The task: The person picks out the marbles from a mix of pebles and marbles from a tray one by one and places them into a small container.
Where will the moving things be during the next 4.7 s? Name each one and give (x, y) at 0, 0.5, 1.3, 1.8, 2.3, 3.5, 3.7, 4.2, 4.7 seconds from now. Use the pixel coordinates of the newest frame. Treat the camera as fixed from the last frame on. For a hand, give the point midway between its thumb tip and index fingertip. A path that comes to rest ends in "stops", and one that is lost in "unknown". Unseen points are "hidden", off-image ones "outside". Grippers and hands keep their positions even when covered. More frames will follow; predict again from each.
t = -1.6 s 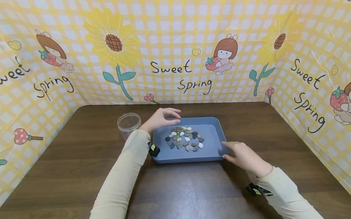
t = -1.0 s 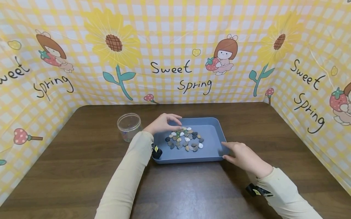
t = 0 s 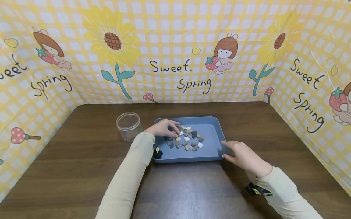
green glass marble: (178, 135) (179, 135) (180, 131) (183, 127) (183, 126) (177, 122) (176, 122) (173, 121) (169, 120)
left hand: (172, 134) (172, 135) (174, 131) (176, 128) (176, 126) (171, 122) (170, 122) (167, 121) (164, 121)

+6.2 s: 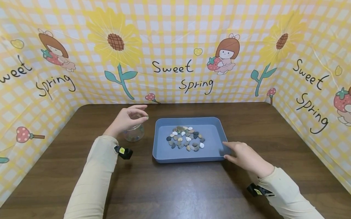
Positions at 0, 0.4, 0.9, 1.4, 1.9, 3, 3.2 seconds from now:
green glass marble: (148, 118) (141, 119) (134, 121) (132, 122) (132, 124) hidden hidden
left hand: (142, 118) (135, 118) (129, 121) (127, 122) (127, 124) (136, 118) (142, 117)

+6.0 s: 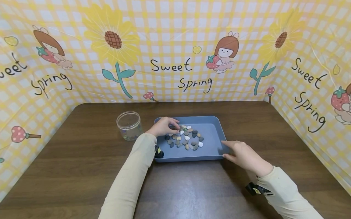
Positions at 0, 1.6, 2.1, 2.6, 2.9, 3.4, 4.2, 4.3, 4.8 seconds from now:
green glass marble: (178, 131) (179, 127) (179, 124) (178, 121) (176, 120) (172, 117) (160, 116) (157, 116) (145, 116)
left hand: (173, 130) (173, 127) (173, 123) (172, 121) (171, 120) (166, 118) (153, 116) (151, 116) (139, 116)

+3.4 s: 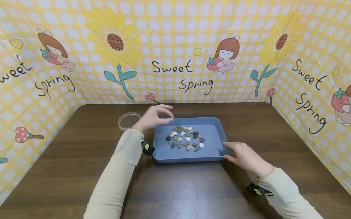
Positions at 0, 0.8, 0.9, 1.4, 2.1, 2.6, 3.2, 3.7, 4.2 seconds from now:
green glass marble: (173, 118) (161, 117) (158, 117) (146, 117) (135, 120) (133, 122) hidden hidden hidden
left hand: (167, 119) (154, 117) (153, 117) (140, 117) (129, 120) (129, 123) (129, 122) (141, 117) (159, 115)

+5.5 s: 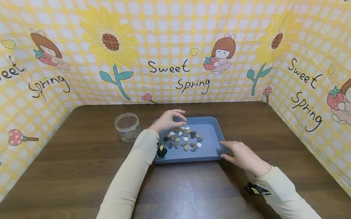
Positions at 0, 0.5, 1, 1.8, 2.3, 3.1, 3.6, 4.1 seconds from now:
small greenish glass marble: (184, 131) (184, 131) (184, 131) (184, 130) (184, 130) (185, 124) (182, 121) (180, 118)
left hand: (180, 123) (180, 127) (179, 130) unknown

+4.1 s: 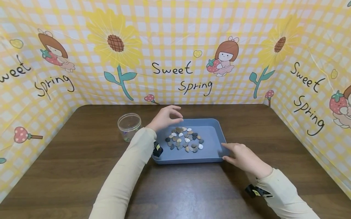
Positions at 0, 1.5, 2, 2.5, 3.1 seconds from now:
small greenish glass marble: (183, 119) (174, 115) (166, 114) (148, 114) hidden
left hand: (177, 120) (168, 116) (160, 115) (143, 115) unknown

